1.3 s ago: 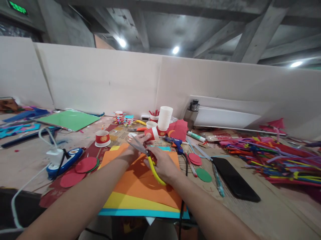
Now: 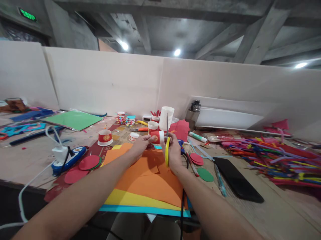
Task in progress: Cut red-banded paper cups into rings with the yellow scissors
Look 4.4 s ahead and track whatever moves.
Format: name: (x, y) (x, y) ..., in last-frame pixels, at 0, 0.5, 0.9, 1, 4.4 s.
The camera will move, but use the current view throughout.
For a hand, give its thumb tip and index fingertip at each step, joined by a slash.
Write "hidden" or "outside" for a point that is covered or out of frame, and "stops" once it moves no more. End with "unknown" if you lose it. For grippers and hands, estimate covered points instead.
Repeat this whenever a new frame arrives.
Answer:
yellow-handled scissors: hidden (167, 139) (167, 139) (168, 138) (151, 151)
red-banded paper cup: (157, 137) (158, 137) (157, 137) (157, 136) (156, 144)

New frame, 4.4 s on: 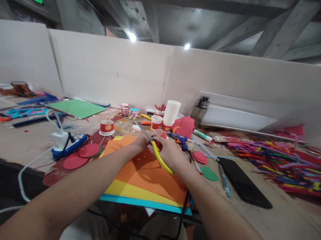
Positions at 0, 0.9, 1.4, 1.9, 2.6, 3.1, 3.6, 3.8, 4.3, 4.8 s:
yellow-handled scissors: (154, 145) (160, 143) (158, 144) (158, 144) (169, 137) (164, 140) (164, 139) (164, 139) (163, 139) (168, 138)
red-banded paper cup: (159, 138) (158, 138) (157, 138) (158, 139) (151, 121) (145, 115) (147, 115) (147, 115) (147, 115) (142, 117)
right hand: (151, 147)/(149, 140) (156, 144)/(153, 139) (154, 146)/(152, 138) (154, 145)/(152, 140) (160, 137)/(162, 140) (157, 142)/(160, 147) (157, 142)/(160, 148) (156, 141)/(160, 147) (156, 141)/(159, 147) (162, 138)/(165, 143)

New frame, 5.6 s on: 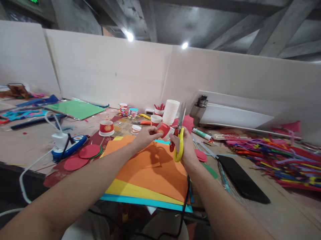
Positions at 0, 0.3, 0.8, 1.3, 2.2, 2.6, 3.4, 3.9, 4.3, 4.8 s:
yellow-handled scissors: (180, 132) (182, 132) (181, 135) (176, 133) (173, 133) (182, 131) (170, 135) (170, 134) (170, 135) (167, 134)
red-banded paper cup: (165, 131) (165, 129) (161, 127) (160, 127) (155, 123) (163, 139) (153, 142) stops
white paper cup bottom: (136, 127) (136, 127) (136, 127) (136, 127) (136, 127) (136, 127) (137, 128) (144, 119) (150, 122) (137, 127)
left hand: (165, 134)/(159, 137) (163, 132)/(158, 124) (164, 133)/(163, 127) (162, 132)/(161, 125) (158, 125)/(154, 119) (164, 143)/(163, 138) (140, 133)/(139, 123) (145, 123)/(144, 113) (150, 123)/(151, 118) (140, 132)/(138, 123)
right hand: (168, 133)/(174, 128) (170, 133)/(175, 128) (167, 134)/(171, 132) (167, 133)/(171, 130) (163, 132)/(168, 131) (173, 130)/(177, 127) (163, 135)/(166, 129) (163, 134)/(166, 129) (163, 135)/(166, 129) (161, 137)/(164, 130)

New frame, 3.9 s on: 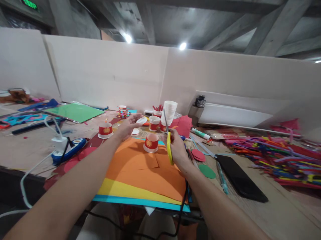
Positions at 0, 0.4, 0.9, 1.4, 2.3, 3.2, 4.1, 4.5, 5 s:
yellow-handled scissors: (168, 135) (167, 136) (165, 136) (159, 137) (176, 133) (176, 132) (176, 133) (161, 137) (160, 140)
red-banded paper cup: (151, 143) (151, 143) (151, 143) (150, 144) (162, 132) (156, 127) (124, 106) (141, 115) (143, 117)
white paper cup bottom: (142, 121) (148, 124) (136, 129) stops
left hand: (143, 125)/(142, 115) (148, 125)/(149, 120) (139, 133)/(136, 124) (139, 134)/(136, 127) (159, 129)/(155, 129) (155, 127)/(156, 128) (118, 106)/(124, 104) (140, 116)/(138, 112) (141, 115)/(140, 114)
right hand: (161, 135)/(164, 130) (161, 136)/(164, 131) (159, 138)/(162, 132) (154, 142)/(157, 133) (169, 129)/(170, 131) (169, 129)/(173, 129) (167, 128)/(167, 133) (157, 139)/(159, 136) (158, 143)/(158, 138)

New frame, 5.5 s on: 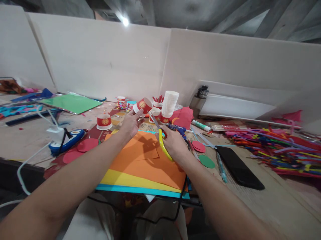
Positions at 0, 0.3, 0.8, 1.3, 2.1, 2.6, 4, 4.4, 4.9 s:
red-banded paper cup: (143, 107) (143, 108) (142, 108) (142, 108) (142, 108) (136, 104) (142, 107) stops
left hand: (145, 108)/(141, 103) (145, 107)/(142, 103) (145, 108)/(143, 105) (145, 108)/(143, 109) (143, 106)/(141, 103) (136, 101)/(135, 102) (139, 104)/(141, 105) (146, 111)/(143, 103) (144, 109)/(142, 105)

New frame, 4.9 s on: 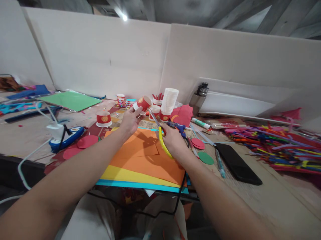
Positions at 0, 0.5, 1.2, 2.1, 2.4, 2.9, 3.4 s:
yellow-handled scissors: (160, 128) (171, 121) (160, 127) stops
red-banded paper cup: (142, 105) (151, 110) (141, 101) (145, 102) stops
left hand: (144, 106)/(142, 102) (151, 112)/(150, 111) (141, 105)/(139, 104) (146, 108)/(145, 105) stops
right hand: (159, 133)/(158, 126) (163, 121)/(163, 121) (157, 130)/(156, 129) (156, 131)/(156, 132) (157, 131)/(156, 130) (158, 132)/(156, 131) (160, 132)/(157, 132)

